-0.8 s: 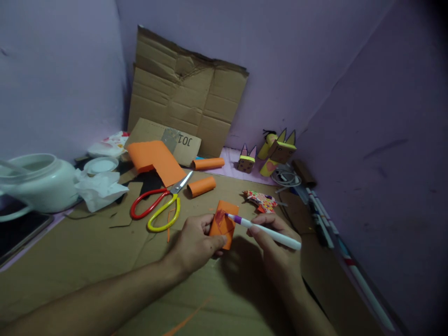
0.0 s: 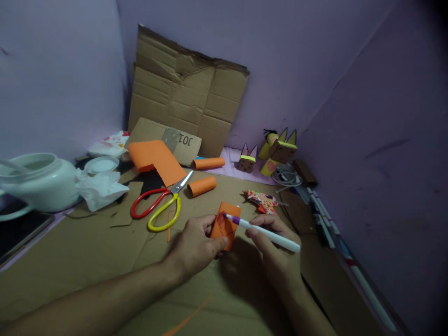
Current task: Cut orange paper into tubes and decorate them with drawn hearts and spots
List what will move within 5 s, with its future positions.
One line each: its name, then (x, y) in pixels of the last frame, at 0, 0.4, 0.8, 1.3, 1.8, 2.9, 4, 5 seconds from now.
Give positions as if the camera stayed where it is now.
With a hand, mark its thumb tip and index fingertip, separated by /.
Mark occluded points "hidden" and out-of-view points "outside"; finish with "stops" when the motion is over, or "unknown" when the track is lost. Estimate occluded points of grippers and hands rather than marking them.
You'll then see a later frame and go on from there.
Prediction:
right hand: (249, 227)/(249, 228) (249, 228)/(250, 229) (251, 227)/(252, 229) (250, 228)/(250, 229) (247, 230)/(247, 231) (250, 227)/(249, 229) (246, 233)/(245, 234) (246, 236)/(246, 237)

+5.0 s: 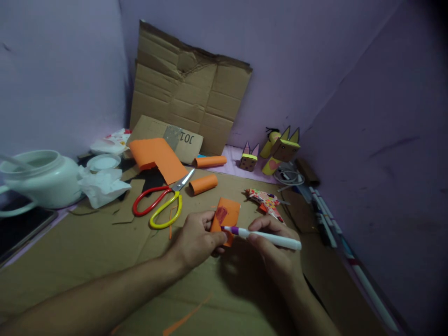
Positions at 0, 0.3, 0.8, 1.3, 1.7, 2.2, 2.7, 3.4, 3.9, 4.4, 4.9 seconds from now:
white marker with purple tip: (262, 237) (264, 232) (267, 230) (261, 236) (264, 232) (267, 230) (263, 236) (263, 234) (263, 233) (264, 231) (268, 228)
right hand: (247, 234)/(247, 235) (250, 228)/(251, 229) (252, 226)/(253, 226) (248, 232)/(247, 234) (250, 228)/(249, 229) (252, 225)/(252, 227) (248, 232)/(248, 234) (249, 230)/(249, 232) (249, 230)/(249, 231) (249, 228)/(250, 228) (253, 224)/(254, 225)

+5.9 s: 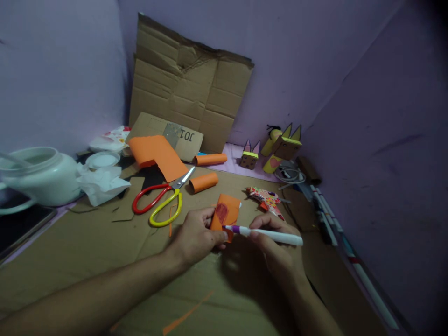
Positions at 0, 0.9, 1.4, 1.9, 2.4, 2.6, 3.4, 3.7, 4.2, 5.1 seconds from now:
white marker with purple tip: (263, 234) (264, 234) (269, 227) (269, 228) (265, 234) stops
right hand: (250, 232)/(250, 233) (250, 231)/(250, 232) (254, 221)/(256, 223) (254, 223)/(255, 224) (251, 231)/(251, 232) (251, 232)/(251, 233) (252, 226)/(253, 228) (251, 231)/(252, 233) stops

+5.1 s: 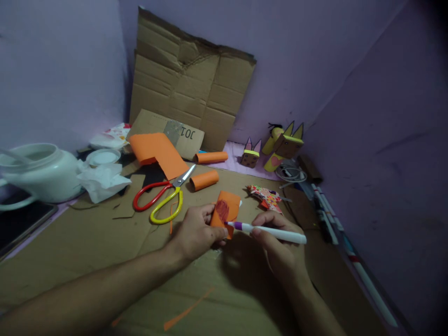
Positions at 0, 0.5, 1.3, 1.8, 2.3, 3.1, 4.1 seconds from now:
white marker with purple tip: (267, 231) (267, 231) (275, 223) (267, 230) (264, 231) (280, 221) (263, 217)
left hand: (235, 232)/(230, 221) (235, 232)/(231, 221) (232, 233)/(230, 214) (233, 235)/(229, 214) (233, 235)/(231, 215) (229, 229)/(228, 213) (244, 240)/(237, 215)
right hand: (252, 228)/(251, 230) (253, 229)/(253, 231) (259, 217)/(260, 217) (252, 226)/(251, 228) (251, 228)/(250, 231) (265, 215)/(265, 215) (246, 210)/(246, 201)

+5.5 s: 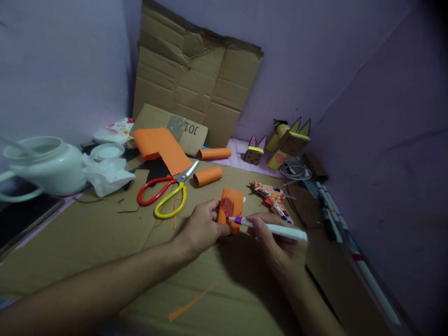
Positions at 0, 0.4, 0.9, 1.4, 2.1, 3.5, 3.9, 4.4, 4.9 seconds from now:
white marker with purple tip: (268, 228) (269, 227) (275, 226) (269, 228) (271, 228) (283, 225) (271, 228) (275, 228) (277, 227)
right hand: (252, 221)/(246, 223) (253, 219)/(248, 224) (262, 216)/(254, 222) (254, 220)/(246, 223) (256, 217)/(248, 225) (269, 214)/(260, 220) (257, 218)/(248, 223) (259, 218)/(251, 224) (261, 217)/(252, 224)

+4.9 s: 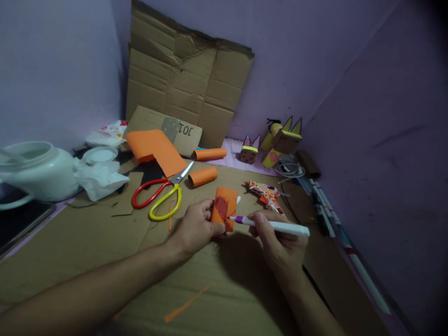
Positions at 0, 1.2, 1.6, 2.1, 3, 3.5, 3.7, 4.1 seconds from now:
right hand: (254, 216)/(245, 223) (258, 211)/(254, 210) (254, 214)/(247, 215) (253, 213)/(246, 216) (254, 212)/(247, 212) stops

